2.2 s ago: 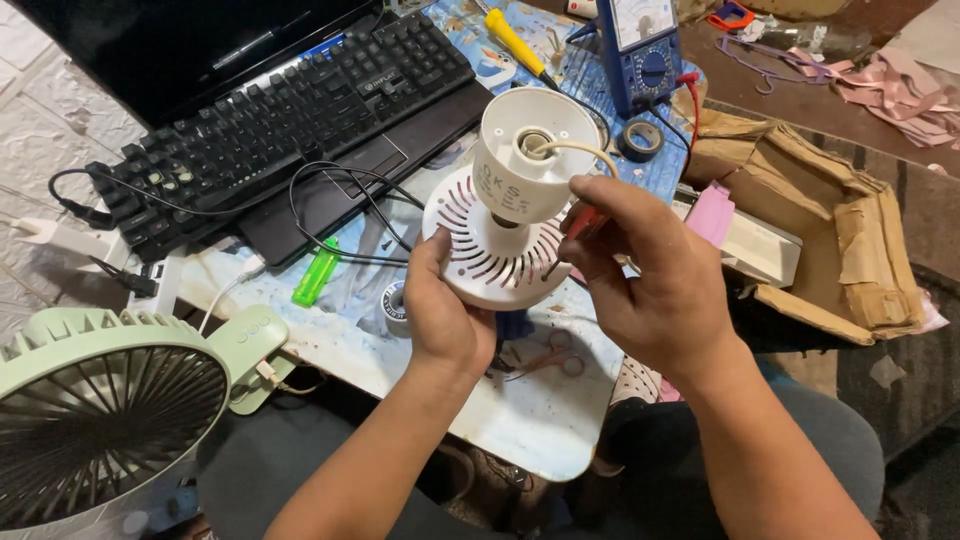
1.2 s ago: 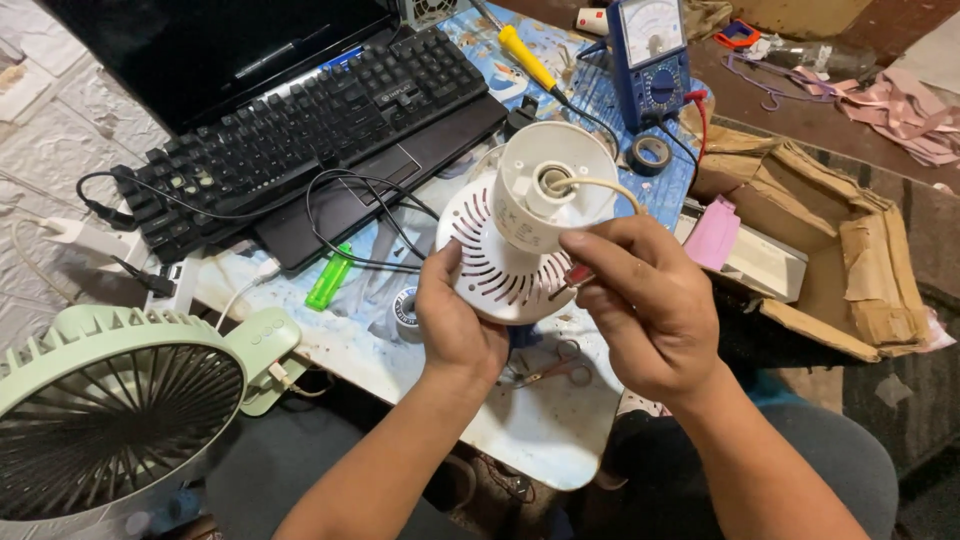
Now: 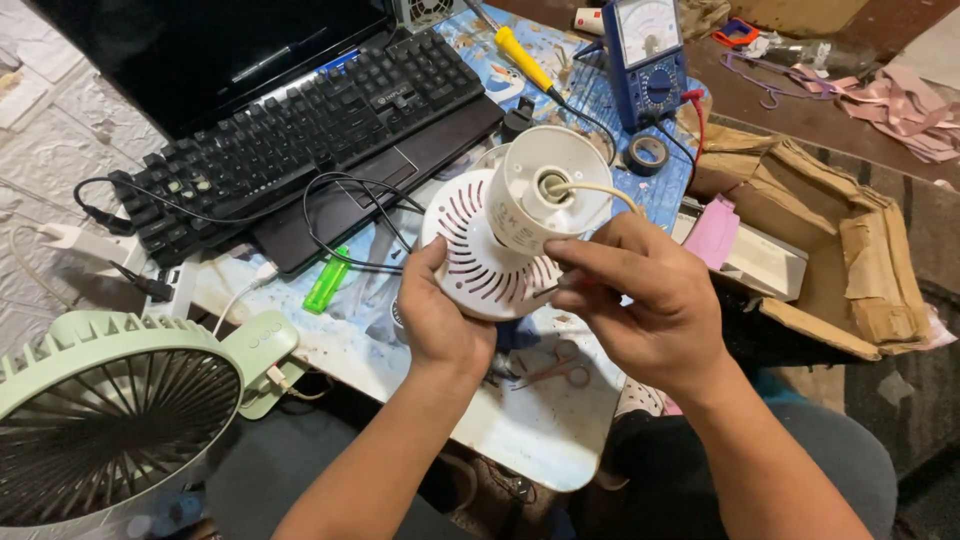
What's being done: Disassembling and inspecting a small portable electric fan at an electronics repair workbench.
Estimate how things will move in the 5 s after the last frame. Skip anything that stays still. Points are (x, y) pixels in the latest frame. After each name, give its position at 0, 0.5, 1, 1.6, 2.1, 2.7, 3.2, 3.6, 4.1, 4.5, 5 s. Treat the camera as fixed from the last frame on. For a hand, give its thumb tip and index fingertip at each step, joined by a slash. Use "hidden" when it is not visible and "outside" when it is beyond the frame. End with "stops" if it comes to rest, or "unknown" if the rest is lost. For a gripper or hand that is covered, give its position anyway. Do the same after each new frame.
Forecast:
left hand: (438, 243)/(464, 211) (437, 245)/(463, 214) (436, 244)/(463, 214) (431, 244)/(457, 216) (437, 247)/(466, 217) (439, 247)/(466, 217) (434, 245)/(460, 214) (439, 246)/(470, 217) (445, 247)/(477, 227) (437, 246)/(463, 216) (445, 247)/(477, 218)
right hand: (557, 291)/(556, 246) (570, 285)/(556, 261) (605, 306)/(534, 270) (596, 289)/(542, 257) (558, 295)/(549, 250) (562, 293)/(550, 251) (559, 292)/(556, 256) (558, 294)/(558, 255) (580, 283)/(547, 256) (575, 279)/(556, 249) (555, 284)/(550, 242)

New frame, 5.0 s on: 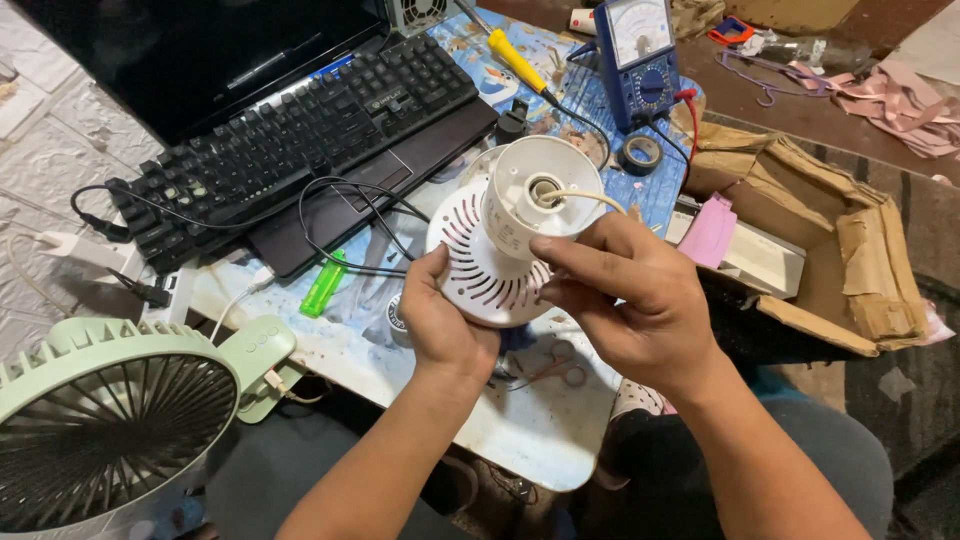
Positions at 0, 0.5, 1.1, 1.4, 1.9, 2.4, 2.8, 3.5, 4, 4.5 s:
white and pink fan motor housing: (510, 243) (500, 237) (495, 235) (497, 234) (506, 240) (506, 234) (515, 239) (538, 219) (554, 191) (555, 191)
small red-handled screwdriver: (552, 280) (544, 282) (551, 275) (553, 276) (557, 279) (560, 271) (559, 279) (603, 184) (614, 106) (611, 95)
left hand: (440, 250)/(471, 221) (429, 248)/(457, 217) (426, 248)/(452, 221) (427, 247)/(460, 218) (435, 248)/(463, 216) (466, 247)/(449, 219) (469, 250)/(458, 225) (484, 233)/(510, 204) (532, 234)/(527, 207) (547, 252)/(535, 242)
right hand: (548, 286)/(541, 244) (557, 284)/(538, 259) (571, 287)/(538, 243) (576, 285)/(541, 240) (538, 293)/(544, 247) (573, 268)/(559, 236) (549, 280)/(552, 241) (602, 186)/(607, 108) (606, 96)/(613, 43) (609, 73)/(606, 44)

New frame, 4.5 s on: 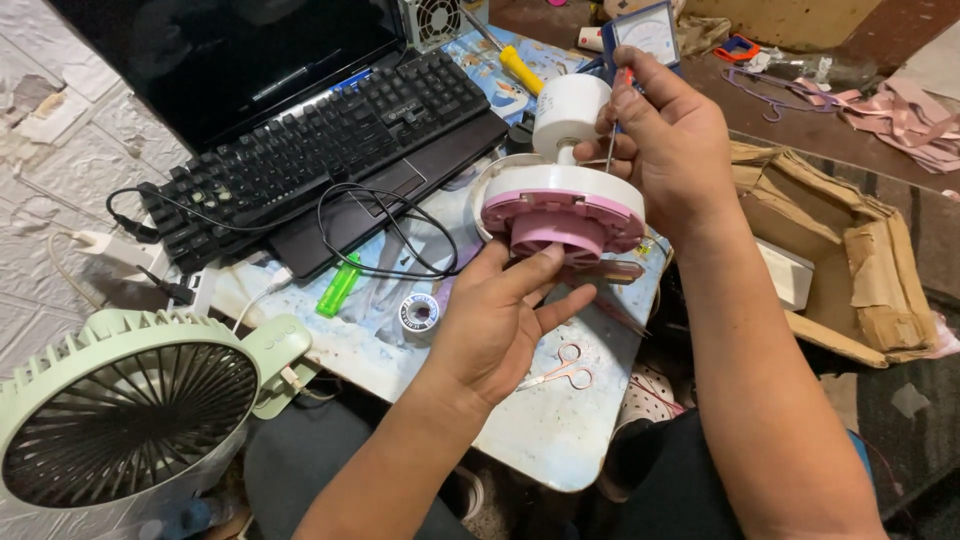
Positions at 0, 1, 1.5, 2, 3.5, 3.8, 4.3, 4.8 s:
white and pink fan motor housing: (564, 195) (566, 179) (536, 198) (535, 198) (538, 189) (547, 196) (549, 198) (523, 183)
small red-handled screwdriver: (618, 105) (634, 92) (593, 158) (607, 158) (644, 190) (656, 232) (659, 225) hidden
left hand: (556, 253)/(544, 244) (488, 207)/(525, 201) (499, 210)/(488, 192) (497, 213)/(490, 195) (496, 198)/(525, 189) (519, 209)/(506, 205) (526, 208)/(508, 202) (511, 228)/(442, 178)
right hand: (616, 84)/(614, 57) (631, 82)/(646, 26) (575, 173)/(593, 98) (616, 158)/(618, 81) (600, 246)/(601, 191) (610, 251)/(607, 225) (615, 256)/(618, 223) (583, 267)/(590, 227)

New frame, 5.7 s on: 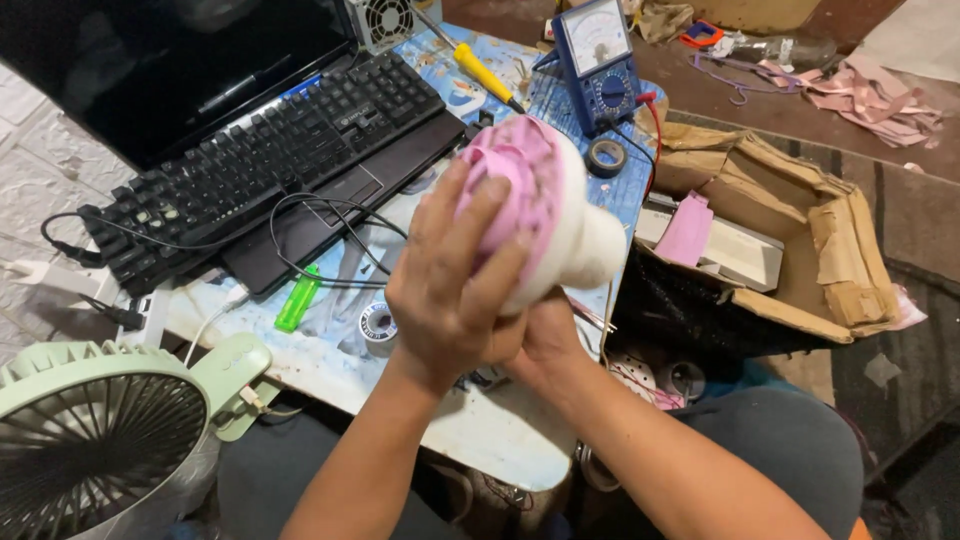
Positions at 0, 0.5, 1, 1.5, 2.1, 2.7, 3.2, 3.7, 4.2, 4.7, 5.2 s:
white and pink fan motor housing: (528, 218) (508, 205) (406, 172) (450, 184) (471, 209) (479, 215) (459, 224) (478, 221) (513, 176) (550, 132) (577, 135)
small red-handled screwdriver: hidden hidden (582, 218) (564, 205) (576, 203) (583, 203) (570, 229) (573, 231) hidden hidden hidden
left hand: (547, 279)/(516, 243) (473, 261)/(468, 184) (398, 208)/(320, 160) (403, 204)/(377, 174) (418, 243)/(395, 178) (405, 245)/(393, 175) (378, 242)/(384, 173) (399, 254)/(400, 179) (413, 216)/(403, 162) (463, 223)/(409, 140) (448, 250)/(452, 244)
right hand: (460, 296)/(443, 266) (464, 312)/(440, 277) (575, 268)/(559, 223) (531, 256)/(530, 208) (526, 254)/(546, 213) (517, 257)/(549, 214) (519, 264)/(540, 242) (533, 251)/(544, 229) (540, 249)/(556, 181) (593, 193)/(584, 163) (624, 168)/(617, 180)

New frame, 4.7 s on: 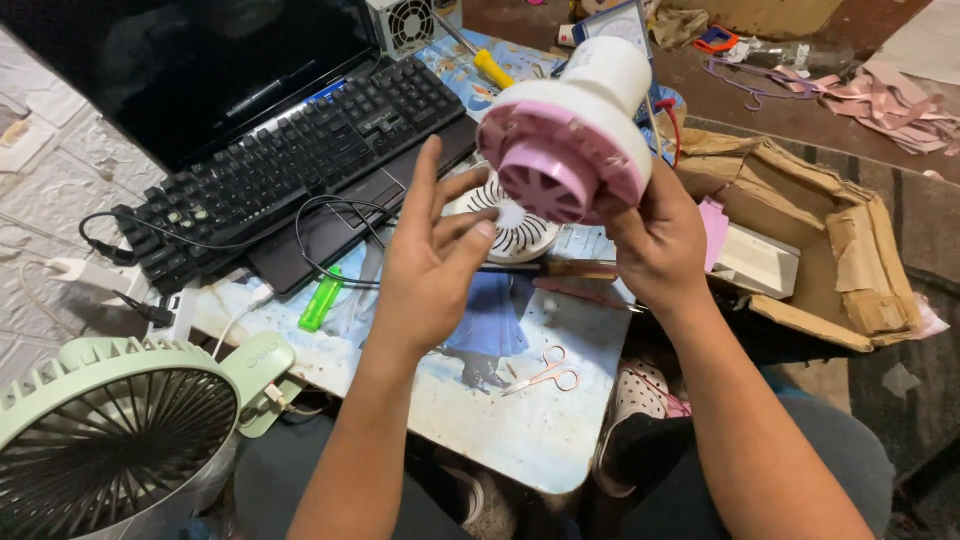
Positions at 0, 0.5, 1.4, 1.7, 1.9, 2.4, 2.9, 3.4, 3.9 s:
white and pink fan motor housing: (570, 138) (595, 141) (591, 147) (596, 147) (597, 147) (612, 147) (613, 149) (586, 166) (580, 183)
round white vented fan cover: (507, 222) (505, 215) (497, 247) (490, 248) (489, 252) (497, 237) (455, 182) (447, 174) (474, 190)
left hand: (484, 226)/(432, 145) (464, 252)/(468, 247) (454, 261)/(451, 266) (454, 295)/(450, 283) (448, 315)/(450, 270) (448, 247)/(453, 235) (375, 198)/(400, 195) (361, 187)/(385, 174) (391, 196)/(421, 188)
right hand: (613, 199)/(602, 168) (642, 174)/(635, 186) (643, 174)/(629, 187) (651, 173)/(636, 185) (653, 173)/(638, 186) (673, 159)/(641, 188) (663, 147)/(634, 182) (639, 175)/(630, 208) (612, 190)/(605, 211)

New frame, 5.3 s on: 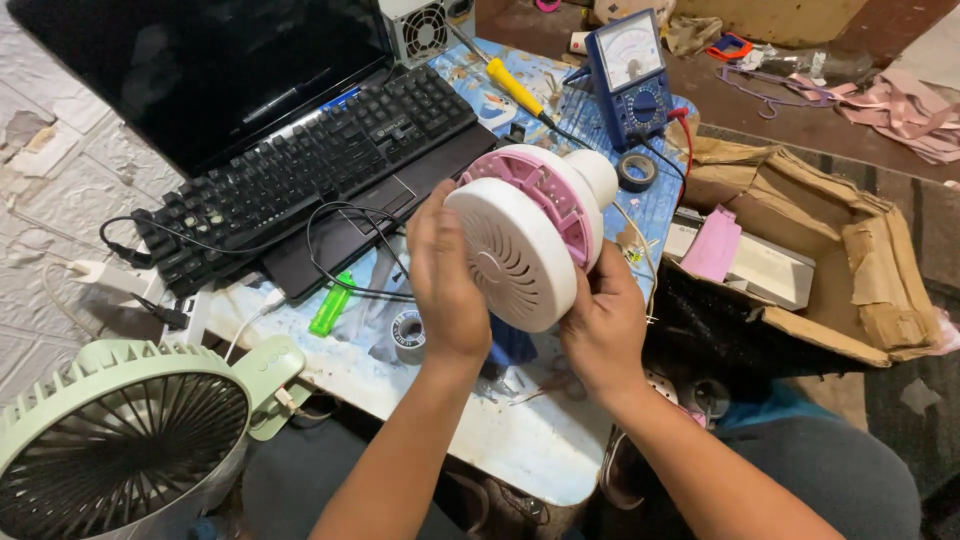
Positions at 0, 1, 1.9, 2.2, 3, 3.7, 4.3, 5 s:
white and pink fan motor housing: (552, 202) (555, 200) (556, 207) (556, 211) (562, 227) (569, 244) (532, 259) (518, 246)
round white vented fan cover: (506, 256) (488, 249) (499, 255) (498, 255) (491, 260) (509, 288) (503, 315) (511, 318)
left hand: (445, 217)/(455, 187) (508, 281)/(450, 175) (564, 322)/(444, 174) (558, 335)/(445, 176) (553, 345)/(454, 167) (464, 325)/(475, 183) (401, 249)/(464, 220) (432, 270)/(474, 239)
right hand: (568, 249)/(561, 251) (550, 261)/(583, 225) (562, 266)/(590, 231) (554, 279)/(592, 234) (562, 358)/(588, 260) (541, 382)/(597, 266) (540, 365)/(567, 272) (532, 327)/(567, 249)

